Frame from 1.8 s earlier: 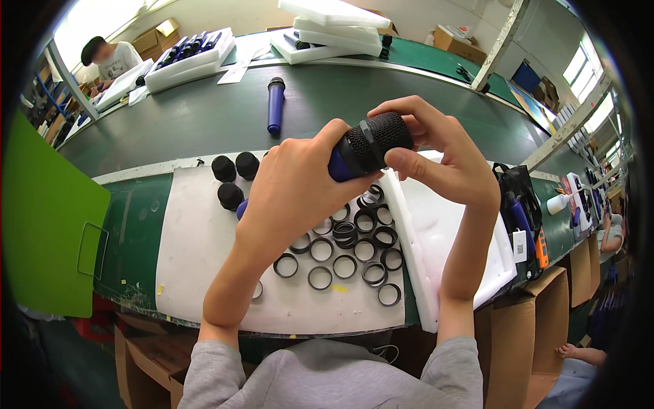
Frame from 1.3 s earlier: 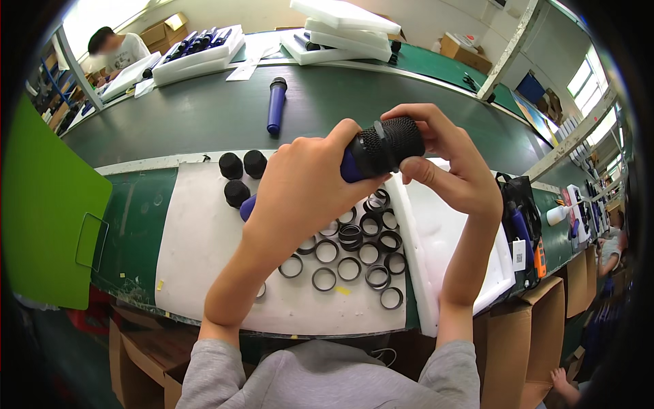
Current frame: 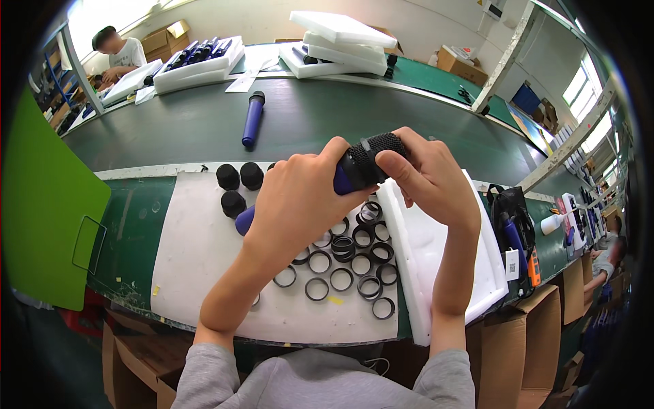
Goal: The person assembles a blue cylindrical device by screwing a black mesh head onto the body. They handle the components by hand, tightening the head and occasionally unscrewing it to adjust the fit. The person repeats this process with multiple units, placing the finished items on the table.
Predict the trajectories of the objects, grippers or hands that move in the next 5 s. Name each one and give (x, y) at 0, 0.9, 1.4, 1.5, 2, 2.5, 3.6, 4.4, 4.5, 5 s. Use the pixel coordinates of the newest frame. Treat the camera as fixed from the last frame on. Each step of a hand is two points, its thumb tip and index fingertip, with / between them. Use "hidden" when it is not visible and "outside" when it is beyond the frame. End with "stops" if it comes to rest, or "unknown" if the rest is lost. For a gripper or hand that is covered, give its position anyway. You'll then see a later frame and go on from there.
blue cylindrical microphone body: (299, 197) (311, 191) (303, 194) (301, 193) (301, 194) (298, 194) (306, 196) (300, 196) stops
black mesh microphone head: (378, 155) (401, 148) (382, 151) (381, 151) (379, 152) (376, 151) (397, 150) (376, 149) stops
left hand: (369, 189)/(337, 165) (381, 193)/(355, 168) (372, 185)/(342, 158) (374, 186)/(342, 158) (372, 185)/(339, 160) (372, 185)/(338, 159) (380, 191)/(349, 164) (373, 182)/(339, 161) (371, 181)/(337, 160) (371, 187)/(337, 167)
right hand: (371, 155)/(385, 160) (408, 153)/(404, 134) (385, 163)/(381, 127) (384, 169)/(382, 125) (374, 151)/(383, 147) (380, 164)/(378, 131) (401, 167)/(395, 122) (376, 151)/(379, 135) (374, 152)/(378, 135) (374, 153)/(377, 144)

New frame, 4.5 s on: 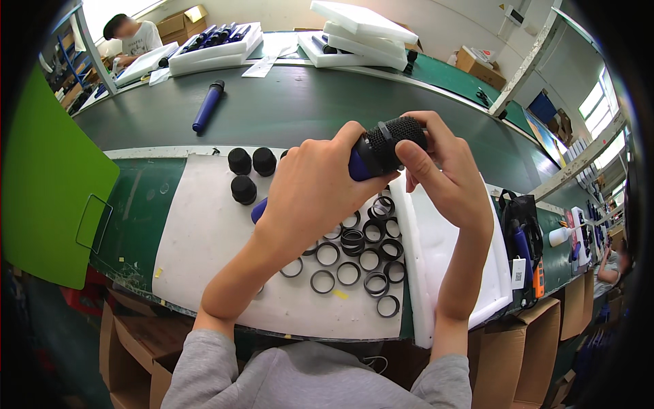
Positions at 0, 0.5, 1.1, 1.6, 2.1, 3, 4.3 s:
blue cylindrical microphone body: (314, 186) (314, 189) (316, 190) (345, 170) (324, 162) (311, 191) (313, 189)
left hand: (389, 176)/(356, 151) (388, 181)/(354, 158) (391, 183)/(356, 158) (375, 178)/(354, 151) (358, 172)/(343, 145) (383, 190)/(355, 165) (385, 188)/(355, 164)
right hand: (396, 145)/(399, 129) (395, 147)/(397, 138) (413, 162)/(404, 124) (381, 160)/(392, 143) (374, 165)/(385, 147) (398, 172)/(397, 136) (406, 165)/(400, 135)

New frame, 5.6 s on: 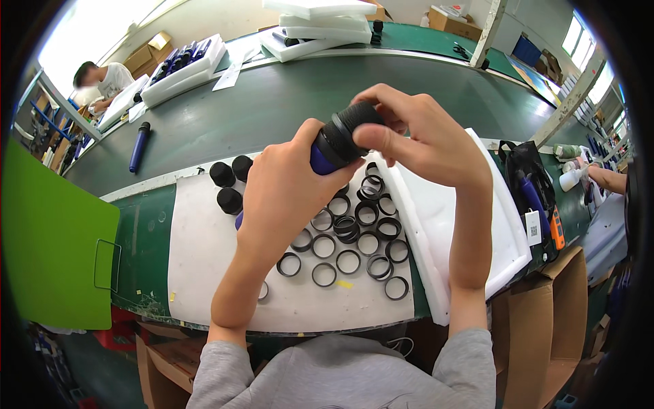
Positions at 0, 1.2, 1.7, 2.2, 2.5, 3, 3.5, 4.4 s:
black mesh microphone head: (356, 129) (365, 119) (352, 124) (355, 128) (356, 129) (351, 125) (360, 133) (359, 136)
right hand: (350, 135)/(360, 121) (359, 124)/(358, 100) (340, 119)/(350, 116) (334, 116)/(368, 131) (331, 116)/(371, 126) (355, 129)/(349, 104) (349, 102)/(373, 122) (348, 93)/(362, 123)

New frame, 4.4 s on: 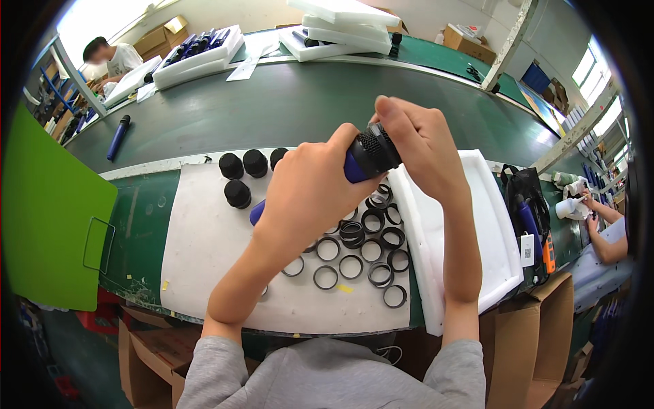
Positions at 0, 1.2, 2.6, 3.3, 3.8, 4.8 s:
black mesh microphone head: (383, 145) (383, 136) stops
right hand: (381, 103)/(386, 133) (375, 119)/(369, 116) (380, 136)/(371, 116) (381, 120)/(379, 129) (370, 122)/(370, 125) (366, 133)/(378, 136)

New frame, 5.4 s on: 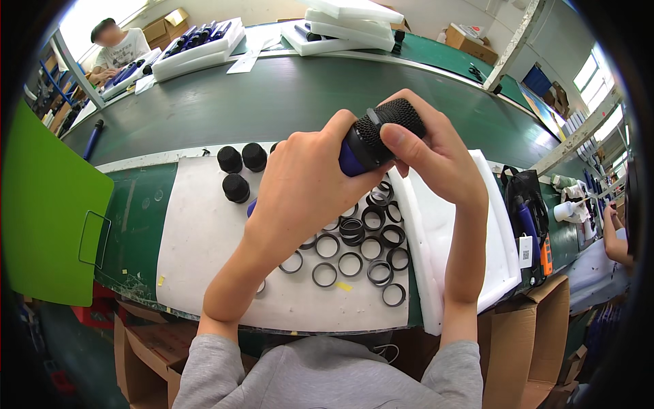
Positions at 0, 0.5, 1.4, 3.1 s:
blue cylindrical microphone body: (308, 182) (321, 167) (324, 163) (192, 276)
black mesh microphone head: (391, 129) (388, 120) (380, 134) (220, 237)
left hand: (379, 168)/(348, 144) (383, 163)/(355, 137) (379, 172)/(349, 151) (222, 262)/(200, 244)
right hand: (377, 129)/(382, 130) (448, 129)/(414, 69) outside (431, 390)/(458, 395)

